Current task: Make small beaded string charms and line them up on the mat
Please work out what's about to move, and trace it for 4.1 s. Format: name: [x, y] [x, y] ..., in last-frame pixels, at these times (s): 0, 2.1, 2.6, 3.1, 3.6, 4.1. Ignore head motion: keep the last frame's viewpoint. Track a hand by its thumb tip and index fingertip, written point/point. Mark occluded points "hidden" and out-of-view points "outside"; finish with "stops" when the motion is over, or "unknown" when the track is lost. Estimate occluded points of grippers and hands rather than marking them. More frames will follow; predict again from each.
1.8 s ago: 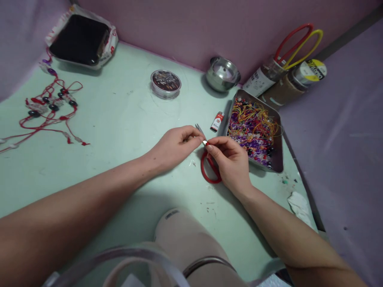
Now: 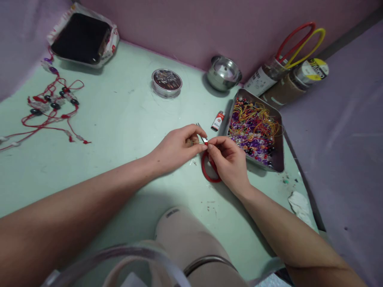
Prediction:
white water bottle with straw and clear flip lid: [191, 254] [131, 37] [130, 16] [130, 9] stops
thin string charm with small beads: [202, 143] [187, 155] [193, 155] [193, 156] [193, 156] [190, 151]
left hand: [206, 146]/[207, 141] [142, 59]/[156, 5] unknown

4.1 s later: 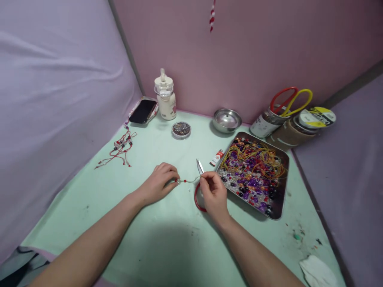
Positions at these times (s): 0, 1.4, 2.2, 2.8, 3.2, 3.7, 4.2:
thin string charm with small beads: [186, 181] [189, 179] [176, 178] [178, 177] [181, 179] [177, 174] [174, 171]
left hand: [177, 183]/[181, 180] [182, 176]/[190, 177] [178, 174]/[179, 173] [178, 176]/[181, 170] [179, 175]/[183, 177] [176, 172]/[177, 173] [173, 168]/[173, 170]
right hand: [202, 179]/[201, 179] [220, 158]/[218, 158] [199, 167]/[195, 164] [184, 175]/[183, 179] [185, 174]/[184, 180] [182, 173]/[182, 172] [181, 173]/[179, 176]

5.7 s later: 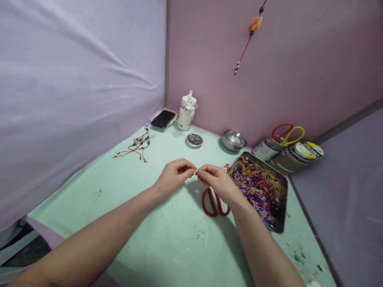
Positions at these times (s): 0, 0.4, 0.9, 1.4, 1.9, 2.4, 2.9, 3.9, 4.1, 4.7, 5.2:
thin string charm with small beads: [196, 172] [195, 172] [196, 171] [197, 172] [197, 172] [197, 172] [197, 173] [192, 172] [188, 174] [185, 176] [184, 178]
right hand: [197, 170]/[197, 177] [196, 170]/[197, 175] [198, 169]/[196, 172] [197, 170]/[199, 172] [198, 171]/[201, 175] [198, 169]/[201, 167] [201, 169]/[200, 171] [202, 169]/[199, 168] [198, 175]/[188, 173] [190, 181]/[182, 179] [189, 178]/[184, 175]

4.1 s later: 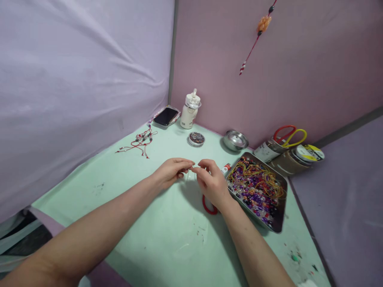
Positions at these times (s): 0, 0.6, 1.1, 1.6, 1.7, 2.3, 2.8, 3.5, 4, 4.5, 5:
thin string charm with small beads: [190, 171] [187, 173] [186, 175] [186, 176] [188, 174] [192, 168] [193, 169] [197, 167] [196, 167] [201, 171] [201, 169]
left hand: [195, 164]/[195, 165] [196, 166]/[196, 167] [195, 167]/[196, 168] [196, 168]/[197, 169] [197, 166]/[196, 168] [195, 164]/[195, 163] [196, 166]/[196, 166] [197, 168]/[198, 166] [198, 170]/[200, 170] [201, 175]/[201, 174] [199, 170]/[200, 170]
right hand: [200, 173]/[190, 170] [192, 178]/[184, 176] [191, 175]/[186, 172] [191, 179]/[186, 179] [193, 177]/[189, 176] [196, 173]/[195, 173] [197, 170]/[196, 171] [196, 167]/[199, 166] [197, 167]/[196, 165] [205, 162]/[205, 163] [203, 163]/[205, 166]

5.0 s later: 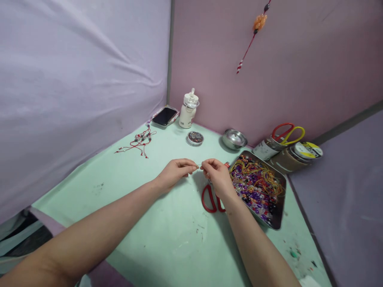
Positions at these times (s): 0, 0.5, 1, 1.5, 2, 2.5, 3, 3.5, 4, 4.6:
left hand: [197, 168]/[198, 168] [196, 165]/[198, 164] [195, 164]/[199, 163] [196, 164]/[198, 162] [193, 160]/[194, 160] [195, 165]/[196, 165] [195, 168]/[197, 168] [191, 165]/[194, 164] [194, 166]/[195, 166] [195, 166]/[193, 167]
right hand: [202, 161]/[203, 165] [200, 162]/[200, 163] [199, 162]/[199, 162] [196, 166]/[196, 165] [196, 169]/[192, 171] [199, 166]/[197, 160] [197, 167]/[196, 170] [197, 169]/[198, 172] [203, 164]/[205, 167] [204, 163]/[206, 164]

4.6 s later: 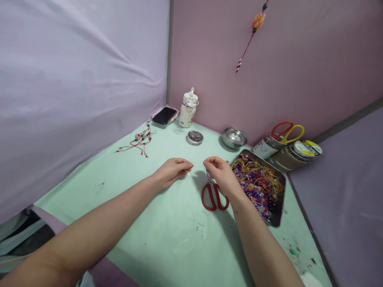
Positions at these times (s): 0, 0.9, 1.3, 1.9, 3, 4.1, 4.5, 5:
thin string charm with small beads: [194, 166] [198, 169] [197, 168] [197, 169] [197, 168] [187, 170] [190, 166] [191, 166]
left hand: [195, 165]/[193, 166] [196, 170]/[198, 174] [196, 166]/[198, 169] [196, 167]/[198, 169] [198, 168]/[199, 169] [194, 164]/[192, 167] [192, 160]/[191, 161] [193, 161]/[192, 162]
right hand: [203, 162]/[205, 163] [202, 165]/[200, 169] [199, 167]/[198, 171] [199, 169]/[199, 174] [197, 167]/[196, 170] [188, 175]/[182, 176] [193, 168]/[192, 170] [194, 167]/[194, 170]

